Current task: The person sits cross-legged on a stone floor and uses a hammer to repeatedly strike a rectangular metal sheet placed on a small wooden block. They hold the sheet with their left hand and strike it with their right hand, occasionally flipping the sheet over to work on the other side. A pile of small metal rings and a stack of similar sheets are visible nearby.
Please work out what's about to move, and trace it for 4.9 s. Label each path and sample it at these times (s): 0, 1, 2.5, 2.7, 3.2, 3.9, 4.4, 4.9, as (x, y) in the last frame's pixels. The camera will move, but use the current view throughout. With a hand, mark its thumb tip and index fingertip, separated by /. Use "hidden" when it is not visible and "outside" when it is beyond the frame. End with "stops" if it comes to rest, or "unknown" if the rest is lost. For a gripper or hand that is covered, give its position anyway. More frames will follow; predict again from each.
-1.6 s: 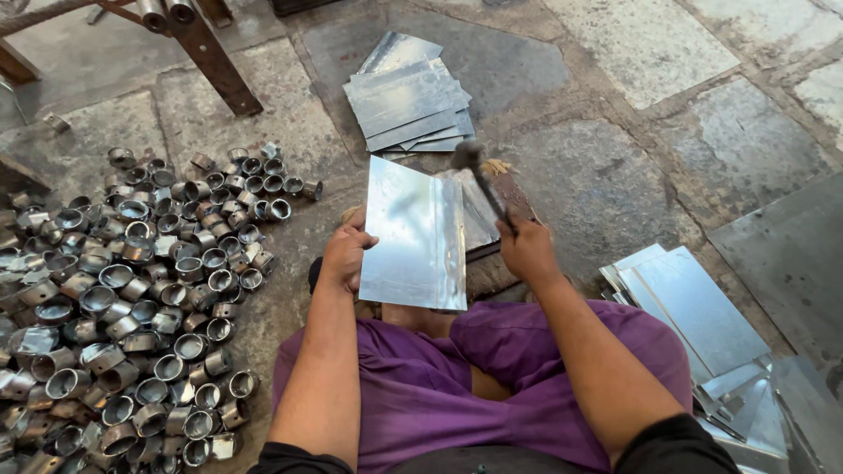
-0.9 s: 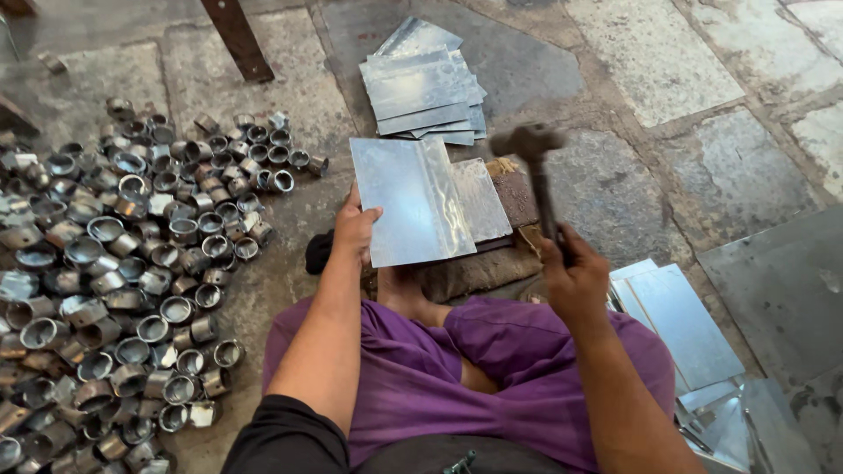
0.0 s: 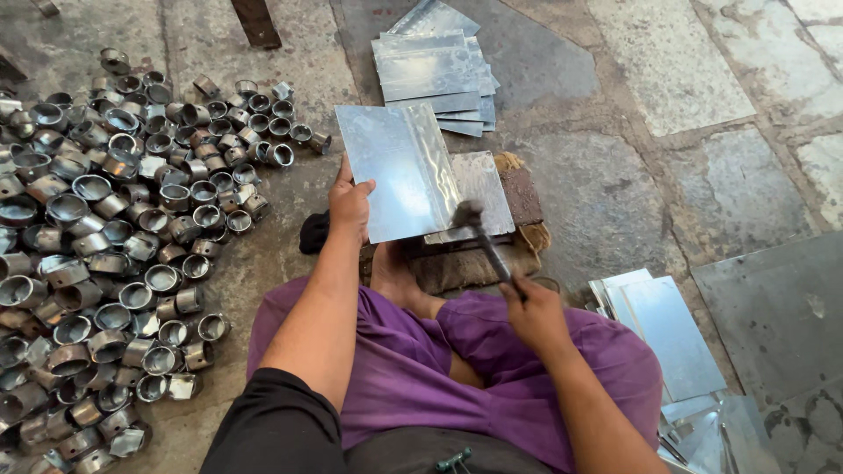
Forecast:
rectangular shiny metal sheet: (398, 172) (399, 174) (412, 186) (409, 184) (410, 182) (414, 185) (420, 195) (431, 204)
hammer with dark handle: (489, 249) (500, 238) (520, 229) (519, 188) (505, 186) (476, 206) (501, 196) (520, 200)
left hand: (373, 184)/(355, 149) (370, 183)/(351, 147) (381, 189)/(372, 176) (381, 188)/(373, 174) (383, 188)/(375, 173) (385, 189)/(376, 171) (392, 195)/(386, 177) (402, 201)/(391, 168)
right hand: (510, 279)/(521, 260) (517, 284)/(526, 267) (514, 258)/(523, 231) (516, 243)/(530, 221) (509, 243)/(521, 217) (494, 241)/(502, 217) (510, 242)/(520, 216) (531, 235)/(538, 218)

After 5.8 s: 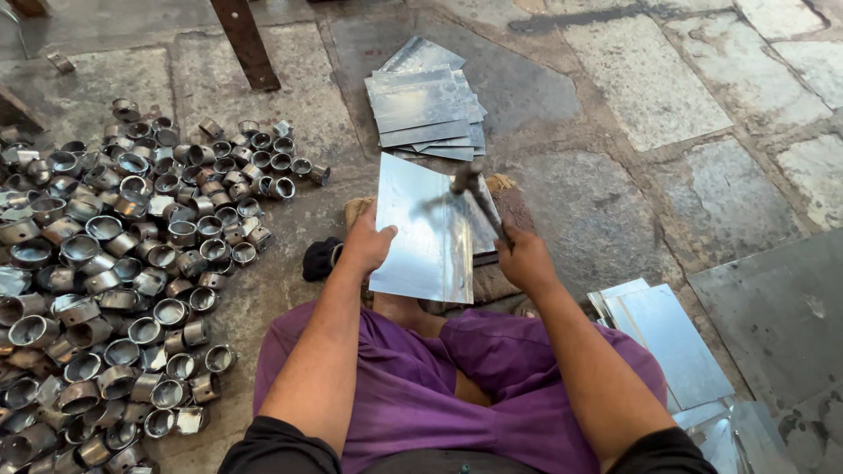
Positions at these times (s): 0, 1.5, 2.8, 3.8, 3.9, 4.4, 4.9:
rectangular shiny metal sheet: (424, 232) (422, 228) (409, 201) (407, 196) (409, 195) (413, 198) (416, 204)
hammer with dark handle: (483, 204) (524, 226) (631, 257) (555, 220) (652, 243) (564, 220) (508, 236)
left hand: (395, 230)/(390, 203) (390, 239)/(380, 246) (399, 211)/(364, 209) (396, 206)/(367, 199) stops
right hand: (499, 234)/(507, 213) (521, 264)/(530, 250) (594, 289)/(589, 265) (548, 258)/(547, 248) (603, 279)/(605, 249) (557, 259)/(566, 232) (518, 265)/(525, 251)

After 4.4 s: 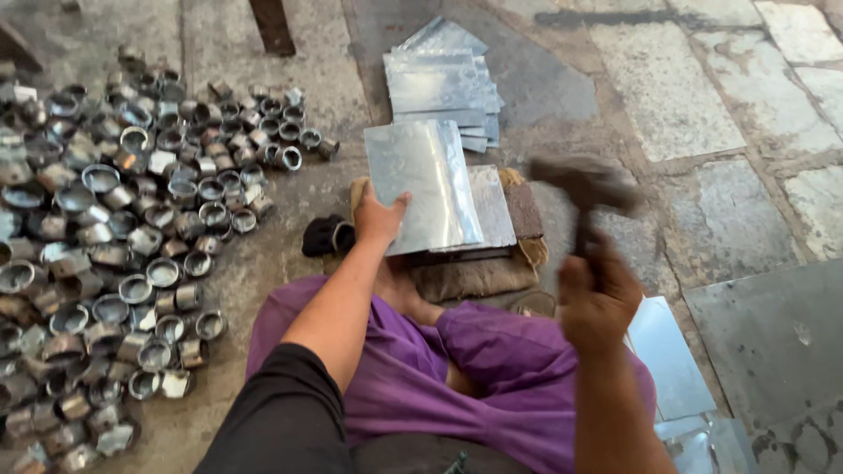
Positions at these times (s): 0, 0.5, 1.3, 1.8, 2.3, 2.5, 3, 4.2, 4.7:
rectangular shiny metal sheet: (423, 186) (426, 192) (428, 194) (428, 198) (429, 196) (430, 201) (430, 207) (433, 211) (435, 217)
hammer with dark handle: (584, 224) (520, 234) (679, 233) (615, 217) (538, 208) (753, 249) (657, 205) (645, 208) (533, 208)
left hand: (409, 196)/(375, 183) (409, 196)/(378, 183) (409, 202)/(378, 184) (407, 204)/(386, 191) (405, 206)/(376, 186) (406, 207)/(379, 188) (407, 210)/(376, 189) (410, 215)/(369, 188) (411, 219)/(373, 191)
right hand: (573, 262)/(583, 236) (527, 265)/(535, 251) (628, 271)/(633, 241) (583, 258)/(606, 228) (533, 247)/(544, 227) (652, 274)/(680, 236) (610, 249)/(635, 215) (602, 256)/(619, 230) (530, 257)/(544, 240)

